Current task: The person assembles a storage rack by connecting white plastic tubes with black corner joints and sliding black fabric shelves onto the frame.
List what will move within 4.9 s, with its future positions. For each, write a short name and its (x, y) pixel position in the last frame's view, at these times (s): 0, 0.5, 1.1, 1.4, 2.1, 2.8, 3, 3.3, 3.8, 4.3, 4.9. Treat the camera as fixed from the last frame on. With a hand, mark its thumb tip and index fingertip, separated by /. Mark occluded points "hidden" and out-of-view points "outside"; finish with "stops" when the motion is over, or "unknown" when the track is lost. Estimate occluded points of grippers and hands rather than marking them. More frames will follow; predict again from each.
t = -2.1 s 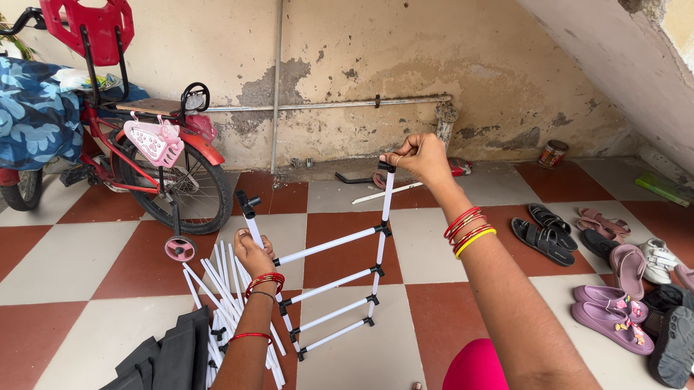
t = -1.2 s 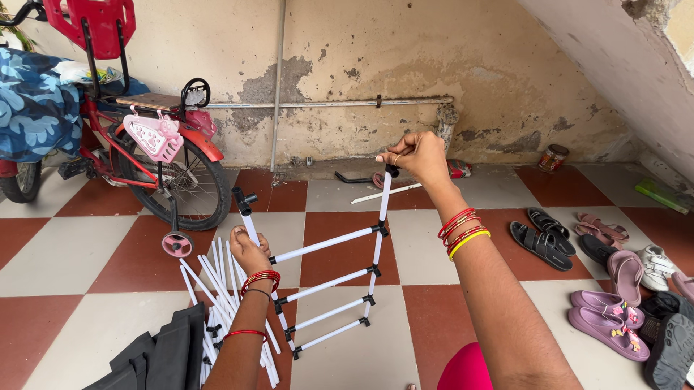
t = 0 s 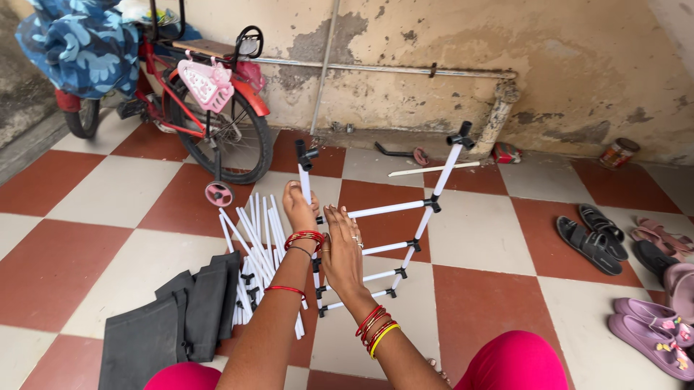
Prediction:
white plastic tube: hidden hidden hidden hidden hidden hidden hidden hidden hidden (266, 275) (233, 243)
left hand: (293, 183)/(302, 188) (295, 235)/(302, 214) (318, 248)/(319, 238) (322, 246)/(323, 236) (282, 305)/(287, 300) (284, 325)/(283, 314) (284, 320)/(285, 309) (285, 321)/(284, 310) (282, 310)/(281, 307) (279, 309)/(270, 303) (280, 268)/(278, 258)
right hand: (330, 238)/(328, 207) (342, 246)/(324, 208) (335, 257)/(338, 220) (314, 290)/(327, 248) (325, 283)/(333, 249) (327, 276)/(335, 252) (328, 275)/(336, 254) (329, 276)/(336, 256) (329, 277)/(334, 254) (323, 287)/(331, 254) (322, 302)/(325, 253)

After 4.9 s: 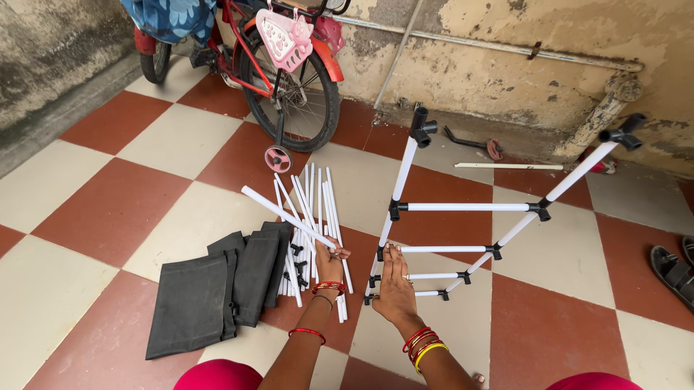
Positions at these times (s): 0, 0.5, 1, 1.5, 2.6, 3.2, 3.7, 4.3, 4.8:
white plastic tube: (291, 219) (357, 204) (457, 203) (462, 174) (494, 140) (476, 138) (490, 130) (484, 132) (480, 129)
left hand: (335, 252)/(334, 242) (353, 231)/(363, 221) (379, 216)/(388, 207) (398, 197)/(402, 197) (422, 204)/(408, 158) (417, 207)/(411, 186) (416, 207)/(407, 188) (404, 213)/(409, 197) (398, 124)/(401, 134)
right hand: (379, 299)/(389, 247) (381, 300)/(387, 245) (382, 302)/(386, 247) (371, 298)/(386, 247) (469, 141)/(463, 140) (459, 127)/(457, 139) (456, 123)/(456, 139) (449, 127)/(451, 137) (449, 126)/(446, 126)

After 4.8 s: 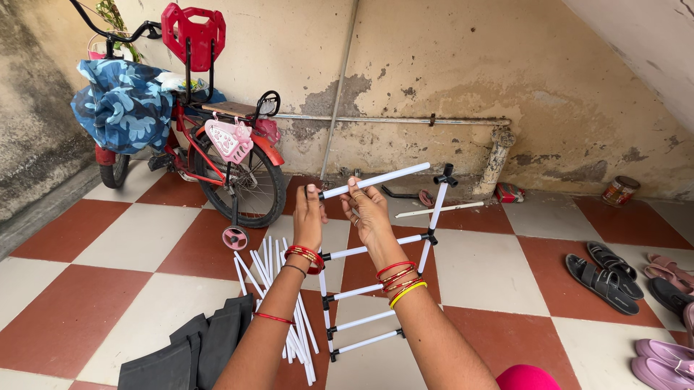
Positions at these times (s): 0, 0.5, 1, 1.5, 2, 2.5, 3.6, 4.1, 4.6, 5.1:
ladder-shaped white tube frame with black joints: (369, 286) (371, 287) (368, 284) (367, 284) (378, 284) stops
white plastic tube: (375, 180) (380, 183) (371, 179) (366, 179) (368, 182) (362, 184) (364, 191) stops
left hand: (307, 186)/(317, 193) (319, 189)/(323, 195) (310, 185)/(315, 191) (303, 181)/(308, 191) (393, 182)/(391, 163) (405, 184)/(420, 164) (411, 192)/(418, 187) (409, 193)/(416, 187) (417, 190)/(415, 188) (412, 194)/(410, 191)
right hand: (351, 182)/(350, 182) (354, 180)/(357, 192) (385, 185)/(390, 181) (434, 177)/(440, 160) (438, 180)/(443, 165) (435, 182)/(444, 167) (435, 181)/(442, 165) (435, 183)/(446, 166) (442, 183)/(450, 165) (441, 185)/(447, 169)

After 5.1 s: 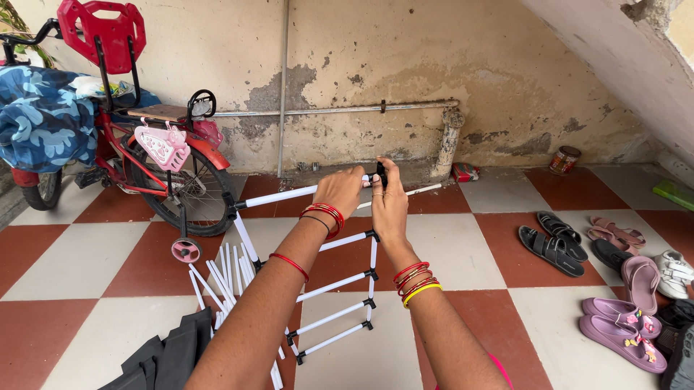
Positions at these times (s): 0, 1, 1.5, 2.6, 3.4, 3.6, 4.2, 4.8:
ladder-shaped white tube frame with black joints: (331, 284) (329, 287) (329, 287) (330, 288) (325, 286) (327, 286) (328, 284) (321, 262)
white plastic tube: (306, 192) (303, 198) (302, 194) (307, 198) (315, 191) (317, 191) (316, 188) (273, 171)
left hand: (355, 186)/(353, 183) (354, 186)/(354, 189) (356, 185)/(356, 194) (366, 185)/(353, 201) (240, 184)/(247, 198) (252, 177)/(263, 192) (246, 186)/(266, 202) (199, 192)/(222, 202)
right hand: (379, 175)/(383, 158) (387, 174)/(371, 177) (385, 176)/(371, 179) (390, 177)/(374, 180) (385, 172)/(369, 172) (388, 173)/(372, 174) (387, 167)/(374, 166) (375, 239)/(380, 237)

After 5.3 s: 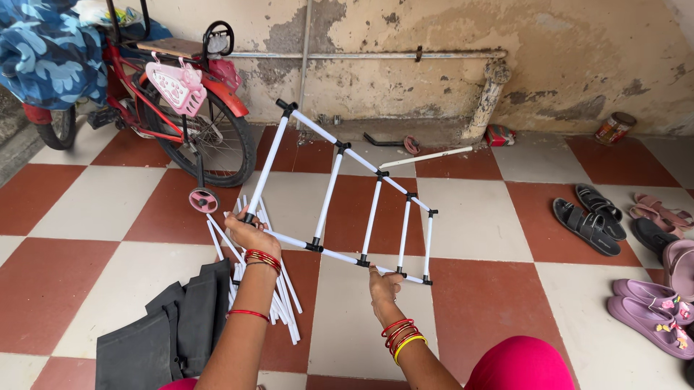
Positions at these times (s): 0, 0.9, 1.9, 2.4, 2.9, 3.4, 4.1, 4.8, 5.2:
ladder-shaped white tube frame with black joints: (363, 214) (379, 223) (380, 220) (382, 214) stops
white plastic tube: (268, 166) (279, 223) (286, 227) (291, 223) (295, 218) stops
left hand: (226, 213)/(250, 207) (263, 265)/(278, 259) (270, 265)/(282, 268) (275, 253)/(287, 257) (291, 269)/(300, 271) (293, 310)/(295, 308) (288, 325)/(292, 320) (286, 320)/(283, 298) (287, 327)/(286, 309)
right hand: (372, 264)/(387, 276) (364, 268)/(374, 262) (367, 255)/(376, 254) (361, 249)/(367, 252) (344, 269)/(345, 267) (327, 296)/(325, 293) (312, 314)/(311, 312) (306, 320)/(304, 320) (306, 323)/(304, 323)

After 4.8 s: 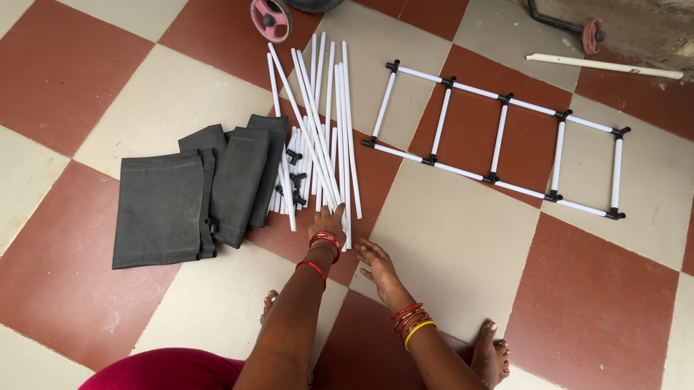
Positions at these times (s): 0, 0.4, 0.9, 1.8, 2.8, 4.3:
short white plastic tube: hidden hidden (330, 170) (328, 207) (404, 231) (401, 240)
left hand: (337, 231)/(340, 204) (334, 235)/(337, 214) (325, 222)/(319, 215) (324, 257)/(320, 243) (357, 247)/(365, 242) (288, 233)/(292, 225)
right hand: (364, 247)/(359, 241) (361, 248)/(357, 243) (360, 255)/(355, 250) (367, 269)/(361, 266) (381, 248)/(380, 249) (387, 253)/(386, 257)

